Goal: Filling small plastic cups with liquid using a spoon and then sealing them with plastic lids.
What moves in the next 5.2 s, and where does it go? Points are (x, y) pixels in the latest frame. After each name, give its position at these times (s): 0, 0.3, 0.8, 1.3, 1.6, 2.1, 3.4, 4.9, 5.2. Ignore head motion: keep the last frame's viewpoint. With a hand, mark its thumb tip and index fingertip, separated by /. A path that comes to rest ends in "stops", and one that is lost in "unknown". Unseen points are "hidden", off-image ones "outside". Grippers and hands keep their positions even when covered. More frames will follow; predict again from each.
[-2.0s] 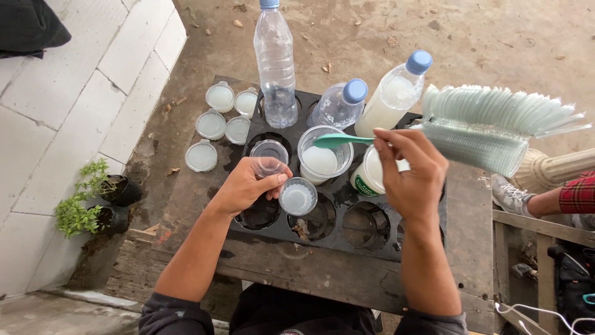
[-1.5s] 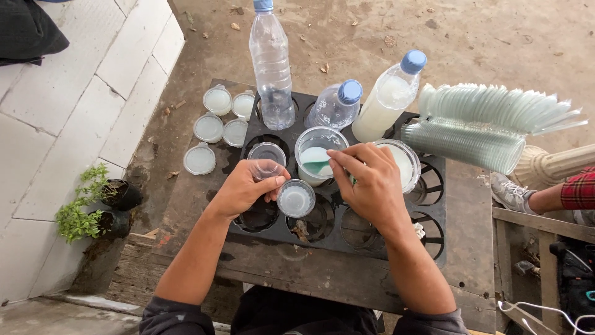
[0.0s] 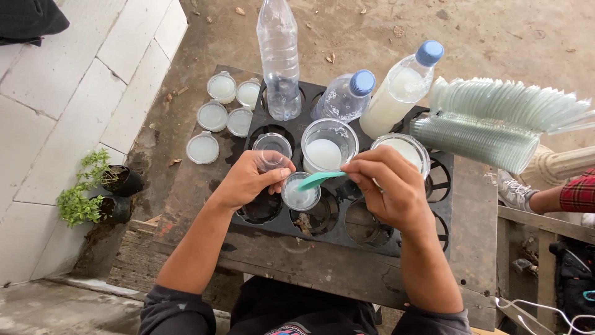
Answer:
teal plastic spoon: (325, 177) (344, 152) (333, 147) (336, 158) (343, 152) (334, 168) (341, 145) (351, 153) (340, 164)
right hand: (351, 165)/(346, 166) (385, 140)/(377, 140) (343, 149)/(340, 146) (352, 148)/(351, 147) (378, 138)/(372, 138) (371, 148)/(365, 147) (357, 139)/(356, 139) (394, 136)/(386, 137) (380, 143)/(374, 145)

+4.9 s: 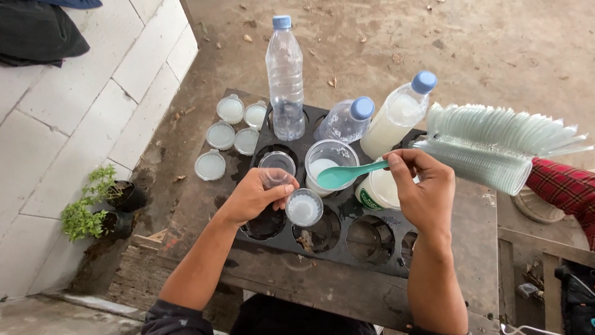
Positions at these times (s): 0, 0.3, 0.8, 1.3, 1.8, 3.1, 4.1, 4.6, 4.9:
teal plastic spoon: (353, 173) (343, 183) (330, 196) (358, 158) (342, 163) (341, 184) (356, 160) (335, 169) (339, 180)
right hand: (394, 158)/(385, 158) (380, 164)/(375, 166) (351, 186)/(348, 188) (387, 155)/(384, 152) (353, 163)/(351, 163) (376, 164)/(371, 164) (383, 155)/(380, 153) (342, 170)/(343, 170) (348, 170)/(350, 171)

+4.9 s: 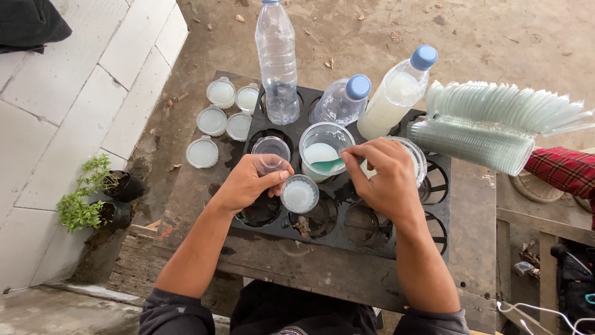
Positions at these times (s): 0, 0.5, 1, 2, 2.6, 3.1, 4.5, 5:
teal plastic spoon: (335, 164) (342, 155) (341, 167) (343, 140) (347, 137) (341, 143) (351, 154) (331, 172)
right hand: (344, 153)/(345, 154) (371, 140)/(369, 142) (376, 144)/(373, 146) (366, 138)/(367, 135) (361, 141)/(357, 138) (355, 143)/(353, 140) (389, 141)/(385, 138) (371, 151)/(366, 151)

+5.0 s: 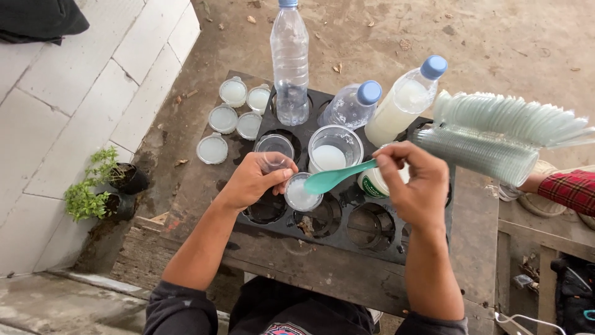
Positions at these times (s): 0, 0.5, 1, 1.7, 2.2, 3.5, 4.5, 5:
teal plastic spoon: (340, 174) (346, 170) (348, 147) (348, 162) (362, 158) (352, 146) (353, 157) (337, 174)
right hand: (380, 156)/(375, 155) (380, 154)/(379, 155) (363, 147)/(358, 148) (368, 151)/(365, 150) (401, 144)/(394, 143) (371, 144)/(371, 144) (389, 144)/(387, 144) (373, 154)/(371, 154)

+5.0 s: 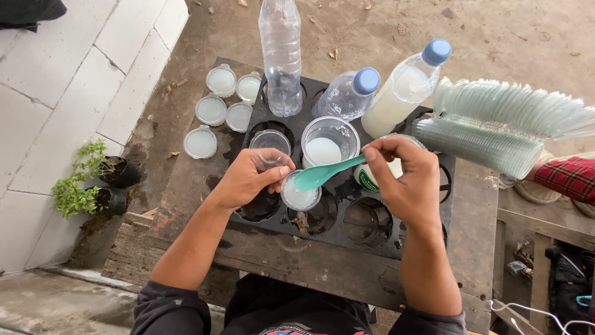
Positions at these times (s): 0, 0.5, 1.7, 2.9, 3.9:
teal plastic spoon: (331, 170) (326, 181) (331, 154) (339, 167) (340, 140)
right hand: (369, 148)/(367, 149) (349, 171)/(349, 170) (341, 151)/(343, 151) (380, 143)/(376, 148) (357, 142)/(358, 140)

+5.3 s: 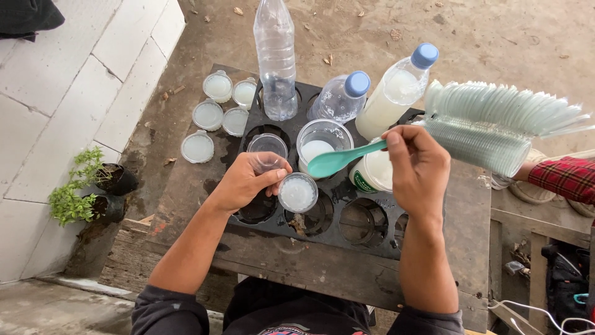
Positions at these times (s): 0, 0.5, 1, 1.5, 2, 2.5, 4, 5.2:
teal plastic spoon: (346, 156) (328, 169) (336, 140) (328, 160) (337, 153) (334, 166) (329, 161) (326, 174)
right hand: (394, 133)/(384, 138) (362, 160)/(360, 159) (354, 140)/(355, 138) (338, 153)/(340, 152) (372, 141)/(368, 142) (373, 143)/(370, 147) (337, 151)/(337, 151) (354, 155)/(354, 158)

